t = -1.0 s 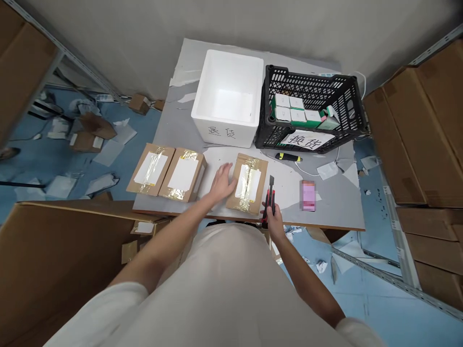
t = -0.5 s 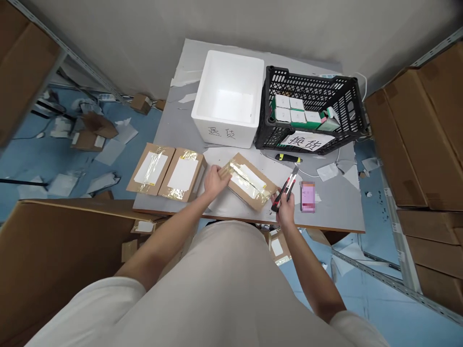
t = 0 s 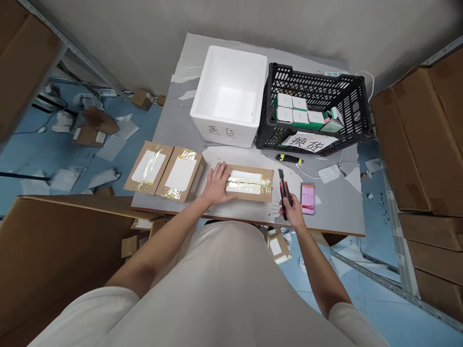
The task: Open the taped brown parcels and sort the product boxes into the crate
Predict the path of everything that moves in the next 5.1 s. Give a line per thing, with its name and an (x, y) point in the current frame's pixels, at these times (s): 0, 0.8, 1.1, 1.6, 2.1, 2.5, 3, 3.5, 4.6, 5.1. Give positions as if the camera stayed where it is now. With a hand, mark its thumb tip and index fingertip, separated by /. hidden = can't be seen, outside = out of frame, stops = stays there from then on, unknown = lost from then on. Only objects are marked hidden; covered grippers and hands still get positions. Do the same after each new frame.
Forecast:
taped brown cardboard parcel: (247, 183) (249, 184) (250, 185) (245, 184) (244, 192) (244, 191) (245, 190) (245, 186) (246, 185) (250, 186)
red and black utility knife: (285, 194) (287, 207) (290, 217) (290, 200) (277, 189) (276, 191) (283, 196) (281, 182) (248, 187) (289, 197)
left hand: (235, 196)/(231, 170) (237, 202)/(238, 170) (237, 202)/(239, 172) (232, 203)/(219, 170) (222, 186)/(220, 192) (218, 186)/(220, 189) (218, 196)/(219, 195) (231, 199)/(231, 188) (234, 200)/(236, 193) (236, 201)/(239, 194)
right hand: (283, 196)/(284, 191) (289, 216)/(287, 200) (290, 223)/(286, 208) (290, 206)/(288, 204) (276, 195)/(274, 193) (275, 196)/(273, 195) (280, 201)/(277, 199) (279, 189)/(277, 186) (260, 189)/(253, 186) (295, 200)/(289, 198)

